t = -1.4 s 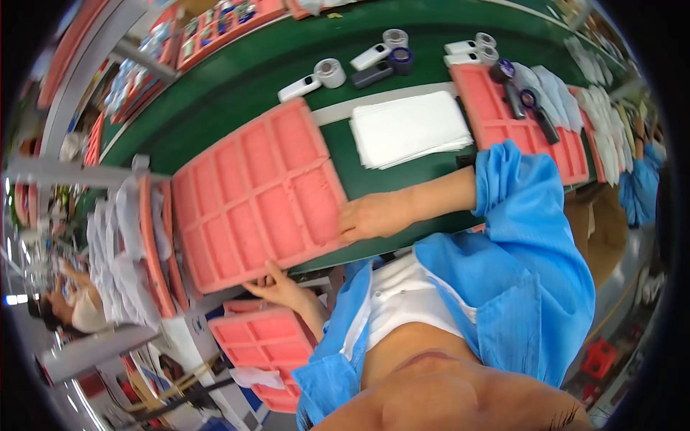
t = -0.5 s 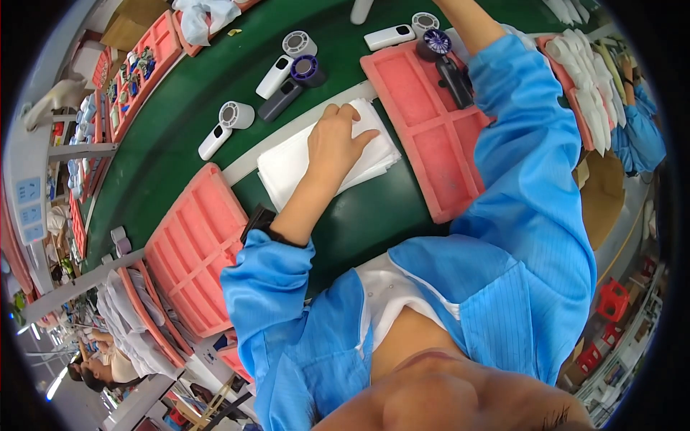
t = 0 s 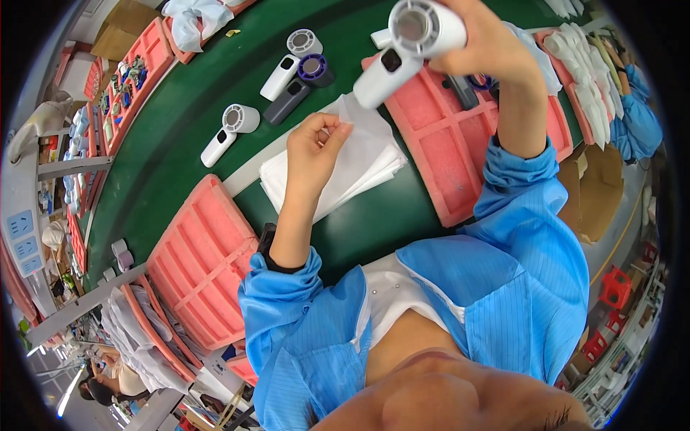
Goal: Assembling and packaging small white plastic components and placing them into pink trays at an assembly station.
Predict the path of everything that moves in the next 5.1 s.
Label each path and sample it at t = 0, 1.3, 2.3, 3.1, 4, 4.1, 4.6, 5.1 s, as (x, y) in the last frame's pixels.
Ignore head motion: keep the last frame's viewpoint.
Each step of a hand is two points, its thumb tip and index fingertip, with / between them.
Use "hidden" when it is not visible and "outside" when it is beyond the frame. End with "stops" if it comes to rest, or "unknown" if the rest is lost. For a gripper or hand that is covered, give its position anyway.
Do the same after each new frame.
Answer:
white handheld fan: (401, 54) (285, 101) (271, 121) outside stops
white handheld fan: (381, 39) (381, 39) (381, 39) (439, 0) (284, 113) (280, 105) (275, 126) (250, 138)
white protective sleeve: (354, 135) (270, 96) (263, 123) outside stops
white protective sleeve: hidden hidden hidden (347, 142) (256, 117) (256, 115) (263, 133) (239, 143)
left hand: (348, 129)/(342, 134) (328, 136)/(322, 114) (241, 128)/(230, 128) (356, 132)/(349, 133) (301, 138)/(290, 123) (314, 136)/(301, 115) (293, 162)/(248, 134) (272, 151)/(225, 154)
right hand: (429, 63)/(410, 13) (308, 116)/(282, 61) (317, 109)/(313, 83) (455, 5)/outside (306, 117)/(261, 82) (301, 107)/(265, 63) (318, 144)/(287, 110) (302, 118)/(291, 93)

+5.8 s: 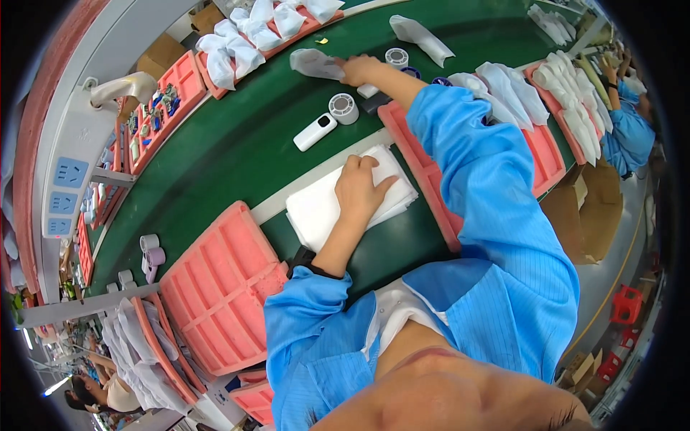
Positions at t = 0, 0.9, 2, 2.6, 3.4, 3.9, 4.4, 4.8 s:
white handheld fan: (320, 65) (389, 43) stops
white handheld fan: (381, 75) (378, 129) (344, 131) (332, 161) (303, 136) (358, 70) stops
dark gray and purple handheld fan: (388, 94) (388, 94) (388, 94) (388, 94) (388, 94) (418, 81) (433, 56) (394, 119)
white protective sleeve: (318, 65) (389, 43) stops
white protective sleeve: hidden (352, 167) (334, 122) (334, 161) (299, 136) (358, 70) stops
left hand: (383, 171)/(372, 163) (331, 151)/(332, 149) (351, 163)/(346, 159) (345, 173)/(315, 139) (273, 152)/(261, 151) (388, 178)/(380, 172) (374, 164)/(371, 164) (354, 155)/(353, 157)
right hand: (348, 71)/(342, 55) (389, 145)/(366, 102) (346, 148)/(334, 105) (356, 163)/(331, 123) (333, 147)/(329, 130) (397, 65)/(393, 55) (448, 58)/(445, 38) (414, 124)/(399, 87)

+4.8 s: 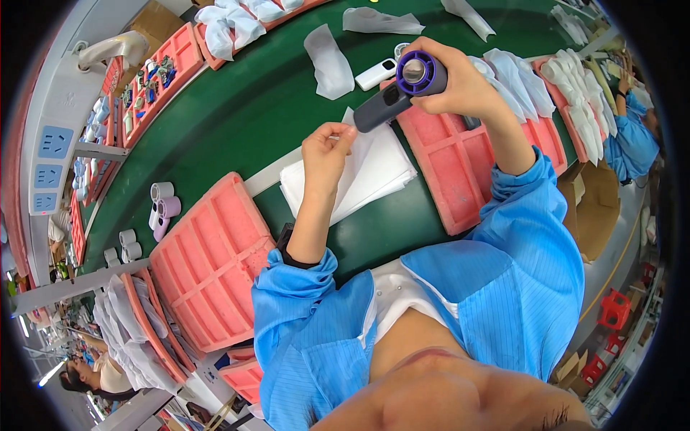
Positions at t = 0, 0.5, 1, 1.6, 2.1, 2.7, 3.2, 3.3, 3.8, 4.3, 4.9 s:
dark gray and purple handheld fan: (399, 93) (343, 128) (338, 93) (325, 99) (291, 170) (148, 275) (158, 266) (156, 265) (168, 277) stops
dark gray and purple handheld fan: (496, 113) (496, 113) (496, 113) (496, 113) (496, 113) (496, 113) (496, 113) (496, 113) (497, 115) (505, 113) (478, 151)
white protective sleeve: (356, 156) (300, 125) (334, 95) (322, 96) (300, 151) (151, 274) (158, 266) (156, 265) (169, 282) stops
left hand: (354, 130)/(353, 132) (309, 121)/(312, 122) (354, 139)/(344, 114) (345, 132)/(316, 121) (260, 139)/(256, 131) (162, 254)/(140, 262) (166, 264)/(153, 264) (165, 260)/(149, 264) (328, 167)/(323, 151) (373, 150)/(364, 150) (369, 153)/(361, 152)
right hand: (419, 101)/(405, 62) (355, 141)/(332, 102) (345, 113)/(336, 59) (354, 117)/(347, 85) (350, 166)/(334, 144) (359, 191)/(323, 175) (446, 115)/(436, 91) (492, 85)/(492, 64) (487, 110)/(474, 83) (494, 102)/(490, 75) (453, 42)/(453, 29)

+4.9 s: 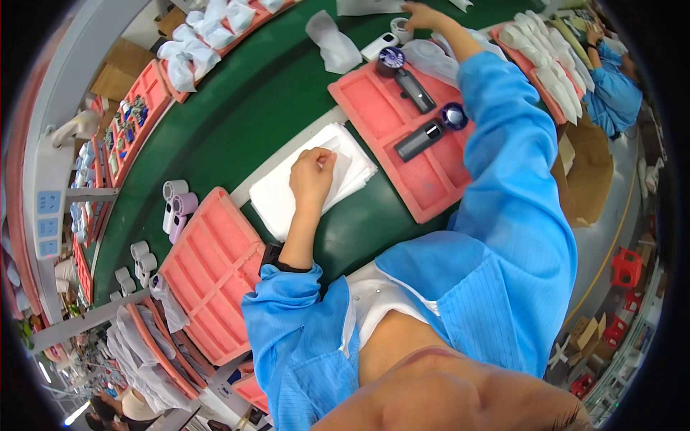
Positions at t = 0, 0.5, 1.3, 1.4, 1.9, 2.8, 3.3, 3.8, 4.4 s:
white handheld fan: (388, 41) (362, 56) (311, 113) (311, 114) (292, 125) (303, 65) stops
dark gray and purple handheld fan: (404, 79) (404, 79) (404, 79) (404, 79) (404, 79) (398, 84) (389, 49) (318, 146) (307, 138)
white protective sleeve: (334, 170) (322, 149) (306, 114) (311, 112) (290, 125) (303, 65) stops
white protective sleeve: hidden hidden hidden hidden hidden hidden (324, 158) (273, 145) (297, 144)
left hand: (333, 156)/(326, 156) (312, 146)/(311, 147) (329, 154)/(310, 130) (323, 153)/(297, 128) (299, 162)/(260, 148) (343, 153)/(332, 150) (319, 144)/(315, 145) (274, 149)/(277, 147) (311, 153)/(282, 126)
right hand: (406, 30)/(405, 16) (380, 46)/(368, 14) (310, 129)/(291, 86) (309, 146)/(293, 97) (313, 147)/(307, 119) (343, 67)/(350, 52) (387, 53)/(374, 26) (317, 156)/(288, 126) (312, 160)/(291, 98)

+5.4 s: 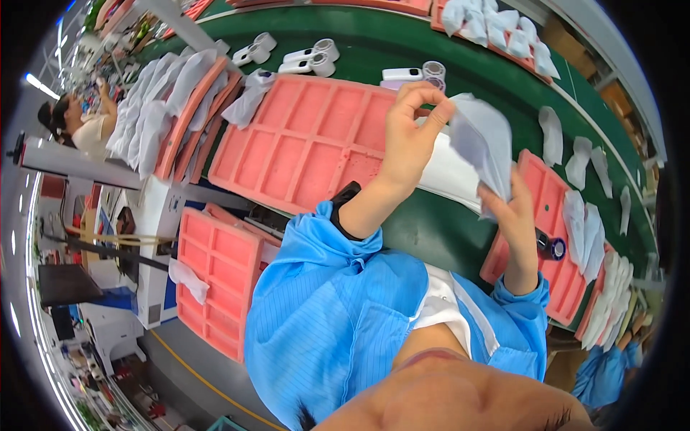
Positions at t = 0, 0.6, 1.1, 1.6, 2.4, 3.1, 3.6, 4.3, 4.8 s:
dark gray and purple handheld fan: (482, 151) (218, 127) (225, 139) (233, 151) stops
dark gray and purple handheld fan: (546, 247) (546, 247) (536, 240) (527, 249) (542, 146) (507, 131) (512, 125) (494, 122) (487, 134)
white protective sleeve: (482, 149) (218, 127) (225, 139) (233, 151) stops
white protective sleeve: hidden hidden hidden hidden (487, 141) (483, 95) (510, 114) (497, 119) (487, 132)
left hand: (460, 127)/(450, 108) (237, 130)/(208, 121) (273, 105)/(260, 83) (489, 189)/(488, 178) (487, 125)/(486, 125) (478, 109)/(478, 100) (502, 169)/(520, 156) (499, 152)/(491, 105) (471, 119)/(461, 106)
right hand: (484, 186)/(490, 166) (538, 209)/(543, 186) (561, 248)/(576, 225) (528, 277)/(545, 240) (545, 169)/(564, 142) (501, 152)/(531, 114) (500, 136)/(529, 105) (489, 164)/(495, 128) (490, 172)/(491, 144)

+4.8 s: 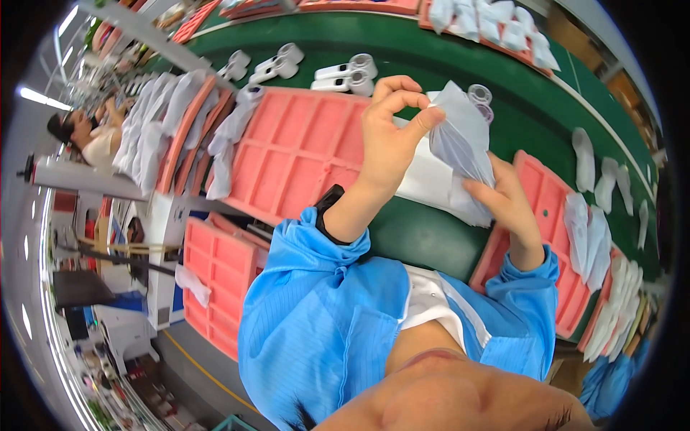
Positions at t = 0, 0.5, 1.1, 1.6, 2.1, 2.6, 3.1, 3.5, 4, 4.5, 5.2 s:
dark gray and purple handheld fan: (461, 140) (316, 105) (270, 101) stops
lilac handheld fan: (477, 113) (477, 113) (473, 120) (532, 132) (523, 136) (509, 130) (496, 128) (490, 118) (493, 117) (457, 138) (185, 260)
white protective sleeve: (461, 138) (316, 109) (268, 105) stops
white protective sleeve: hidden hidden hidden (466, 186) (468, 138) (452, 121) (476, 125) (467, 115) (480, 117) (464, 139) (192, 259)
left hand: (443, 124)/(431, 112) (335, 108)/(311, 81) (431, 140)/(438, 124) (477, 191)/(471, 184) (467, 120)/(468, 122) (456, 111)/(456, 111) (486, 167)/(498, 145) (474, 147)/(481, 112) (471, 141)/(463, 126) (447, 96)/(444, 93) (180, 242)/(172, 253)
right hand: (471, 180)/(472, 149) (471, 170)/(463, 143) (484, 132)/(494, 114) (528, 140)/(545, 118) (508, 162)/(520, 125) (484, 156)/(506, 119) (476, 144)/(494, 104) (479, 154)/(490, 110) (477, 145)/(493, 134) (483, 185)/(475, 149) (449, 210)/(425, 180)

